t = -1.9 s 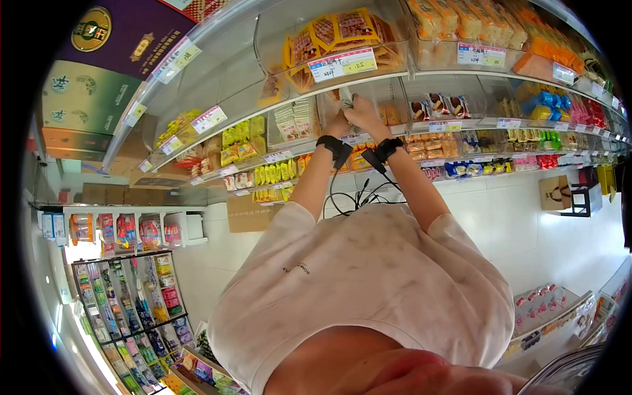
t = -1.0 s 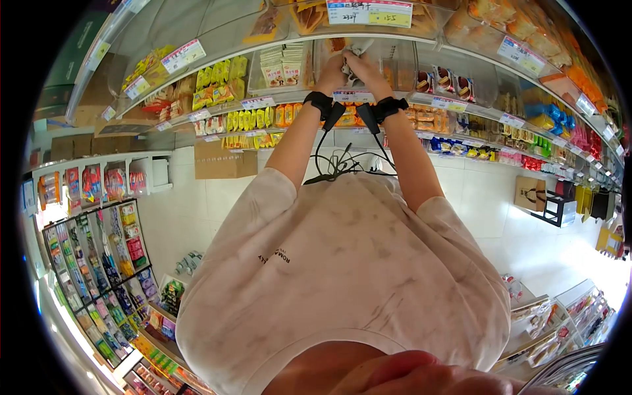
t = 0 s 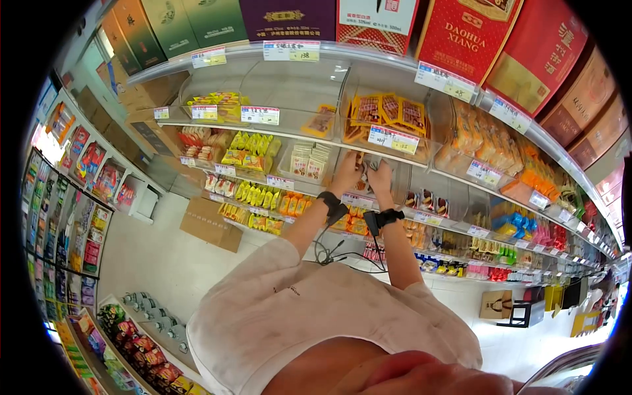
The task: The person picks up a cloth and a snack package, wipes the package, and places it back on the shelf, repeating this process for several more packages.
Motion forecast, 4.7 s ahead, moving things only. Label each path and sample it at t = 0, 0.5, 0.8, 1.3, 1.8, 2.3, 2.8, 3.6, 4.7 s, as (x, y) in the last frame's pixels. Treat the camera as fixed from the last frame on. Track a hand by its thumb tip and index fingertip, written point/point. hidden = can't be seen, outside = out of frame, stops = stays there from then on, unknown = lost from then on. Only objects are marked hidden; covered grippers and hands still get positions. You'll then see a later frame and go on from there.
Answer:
grey cleaning cloth: (368, 172) (380, 191) (367, 204) (315, 231) (364, 260) (473, 306) (492, 323) (491, 293) (313, 241)
yellow snack packet: (359, 160) (355, 180) (347, 197) (331, 208) (369, 224) (449, 273) (474, 292) (464, 291) (327, 189)
left hand: (359, 167)/(362, 148) (349, 182)/(343, 187) (329, 198)/(329, 197) (303, 219)/(303, 213) (355, 249)/(354, 238) (447, 299)/(458, 290) (479, 317)/(479, 316) (487, 312)/(483, 304) (301, 212)/(320, 197)
right hand: (368, 162)/(371, 161) (396, 177)/(389, 175) (393, 183)/(372, 170) (327, 224)/(334, 199) (370, 253)/(386, 225) (474, 285)/(476, 277) (515, 309)/(508, 304) (491, 295)/(485, 283) (303, 239)/(303, 208)

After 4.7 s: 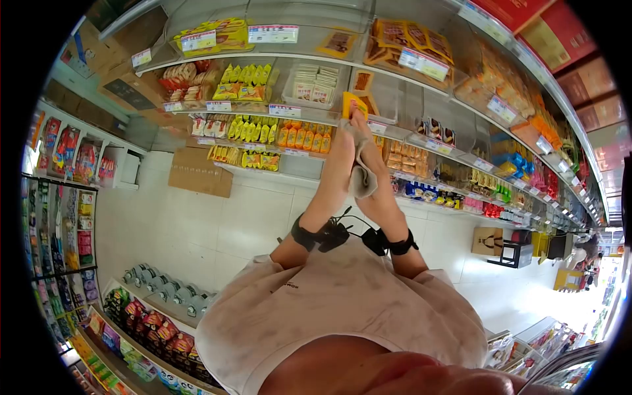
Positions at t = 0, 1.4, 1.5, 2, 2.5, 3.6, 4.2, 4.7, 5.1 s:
grey cleaning cloth: (361, 163) (445, 73) (438, 70) (439, 92) (442, 110) (410, 143) (463, 150) (454, 173) (419, 155)
yellow snack packet: (354, 111) (410, 80) (396, 66) (402, 28) (398, 33) stops
left hand: (344, 131)/(357, 116) (434, 70)/(444, 56) (421, 55)/(426, 46) (425, 24)/(424, 13) (428, 104)/(424, 69) (382, 135)/(383, 119) (464, 147)/(461, 143) (455, 168)/(451, 148) (407, 126)/(403, 126)
right hand: (348, 161)/(349, 126) (439, 78)/(448, 47) (434, 80)/(439, 48) (441, 101)/(440, 76) (452, 95)/(440, 80) (447, 132)/(455, 121) (466, 172)/(473, 157) (463, 169)/(464, 156) (440, 152)/(435, 151)

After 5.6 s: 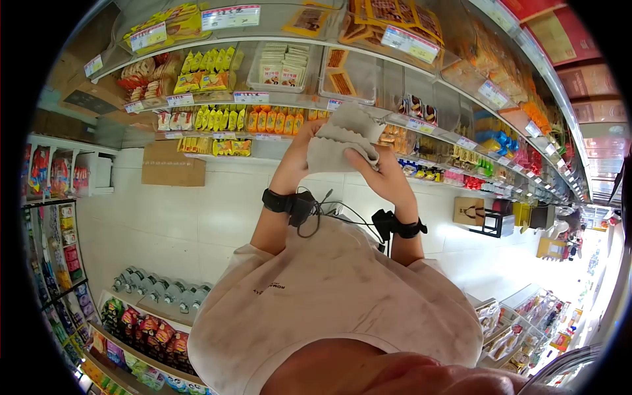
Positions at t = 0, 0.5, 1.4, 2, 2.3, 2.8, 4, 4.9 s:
grey cleaning cloth: (343, 140) (357, 121) (337, 77) (364, 70) (374, 89) (388, 141) (469, 251) (412, 225)
yellow snack packet: (342, 84) (342, 84) hidden hidden (336, 96) (354, 138) (427, 216) (386, 223)
left hand: (334, 133)/(344, 119) (338, 117)/(342, 111) (344, 117)/(339, 103) (340, 96)/(338, 84) (343, 99)/(335, 90) (344, 146)/(345, 143) (457, 235)/(450, 226) (413, 261)/(412, 245)
right hand: (348, 154)/(346, 146) (363, 114)/(362, 108) (337, 76)/(336, 78) (357, 66)/(361, 62) (381, 84)/(377, 82) (397, 138)/(396, 131) (476, 247)/(467, 243) (428, 227)/(411, 217)

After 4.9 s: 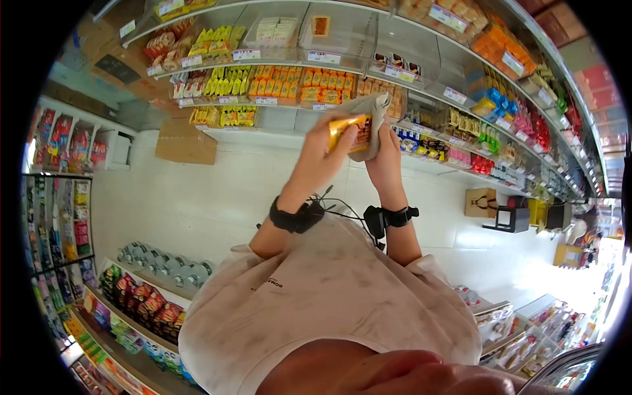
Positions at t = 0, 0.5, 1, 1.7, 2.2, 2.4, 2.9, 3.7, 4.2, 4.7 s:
grey cleaning cloth: (369, 120) (301, 120) (309, 134) (448, 123) (457, 105) (453, 102) (384, 65) (360, 6) outside outside
yellow snack packet: (350, 133) (277, 126) (279, 112) (433, 86) (441, 130) (435, 123) (365, 91) (337, 28) outside outside
left hand: (356, 130)/(357, 120) (267, 114)/(266, 107) (274, 101)/(266, 90) (440, 108)/(421, 69) (465, 142)/(458, 114) (450, 132)/(450, 113) (363, 82)/(363, 77) (340, 47)/(337, 0) (368, 5)/outside outside
right hand: (386, 120)/(368, 114) (293, 121)/(296, 112) (304, 128)/(306, 114) (440, 126)/(444, 112) (456, 116)/(448, 100) (456, 110)/(446, 101) (395, 69)/(379, 63) (354, 7)/(351, 4) outside outside

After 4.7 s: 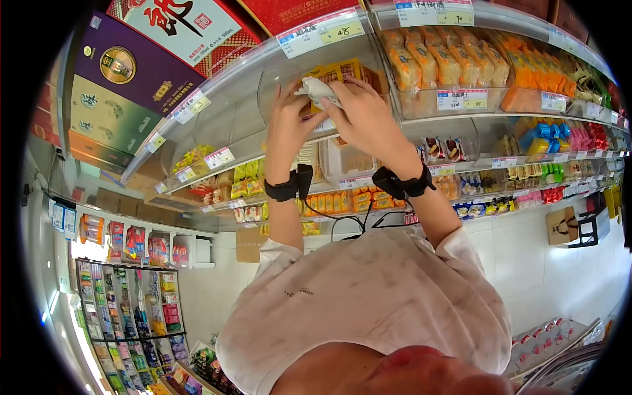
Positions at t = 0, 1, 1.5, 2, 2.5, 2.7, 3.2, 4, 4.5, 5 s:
grey cleaning cloth: (321, 93) (359, 164) (368, 159) (362, 160) (296, 200) (269, 216) (283, 210) (261, 235) (264, 236) (269, 229)
yellow snack packet: hidden (344, 140) (344, 140) (334, 167) (288, 197) (286, 218) (278, 225) (260, 242) (260, 242) (276, 227)
left hand: (325, 110)/(313, 91) (342, 134)/(339, 127) (345, 136)/(341, 135) (311, 167)/(312, 165) (270, 212)/(278, 194) (259, 223)/(271, 202) (252, 235)/(257, 228) (232, 253)/(235, 252) (231, 255)/(234, 255) (265, 245)/(253, 228)
right hand: (329, 103)/(329, 83) (360, 170)/(360, 165) (370, 167)/(371, 163) (362, 158)/(362, 159) (295, 214)/(296, 201) (270, 231)/(263, 209) (283, 206)/(277, 198) (256, 231)/(255, 211) (259, 230)/(260, 214) (276, 245)/(266, 227)

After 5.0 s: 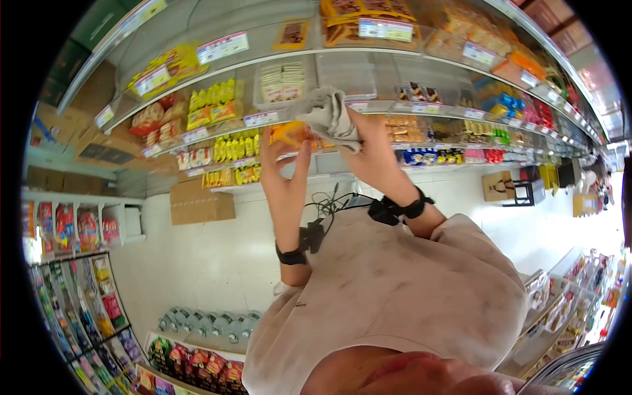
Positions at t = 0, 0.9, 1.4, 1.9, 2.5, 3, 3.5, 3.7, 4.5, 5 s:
grey cleaning cloth: (328, 117) (389, 116) (441, 116) (419, 141) (405, 126) (366, 132) (414, 115) (455, 91) (413, 100) (413, 100)
yellow snack packet: (293, 134) (383, 129) (469, 142) (464, 148) (430, 140) (360, 115) (327, 106) (319, 117) (301, 89) (268, 100)
left hand: (304, 145)/(278, 127) (379, 120)/(362, 113) (487, 148)/(479, 133) (468, 140)/(463, 142) (436, 135)/(428, 131) (349, 110)/(369, 110) (329, 105)/(328, 100) (329, 109)/(326, 99) (292, 69)/(307, 61) (242, 89)/(265, 69)
right hand: (334, 138)/(326, 112) (408, 131)/(408, 121) (462, 132)/(461, 117) (460, 146)/(458, 132) (433, 124)/(426, 122) (368, 127)/(369, 107) (416, 98)/(410, 101) (445, 86)/(446, 86) (397, 18)/(393, 3) (386, 16)/(384, 7)

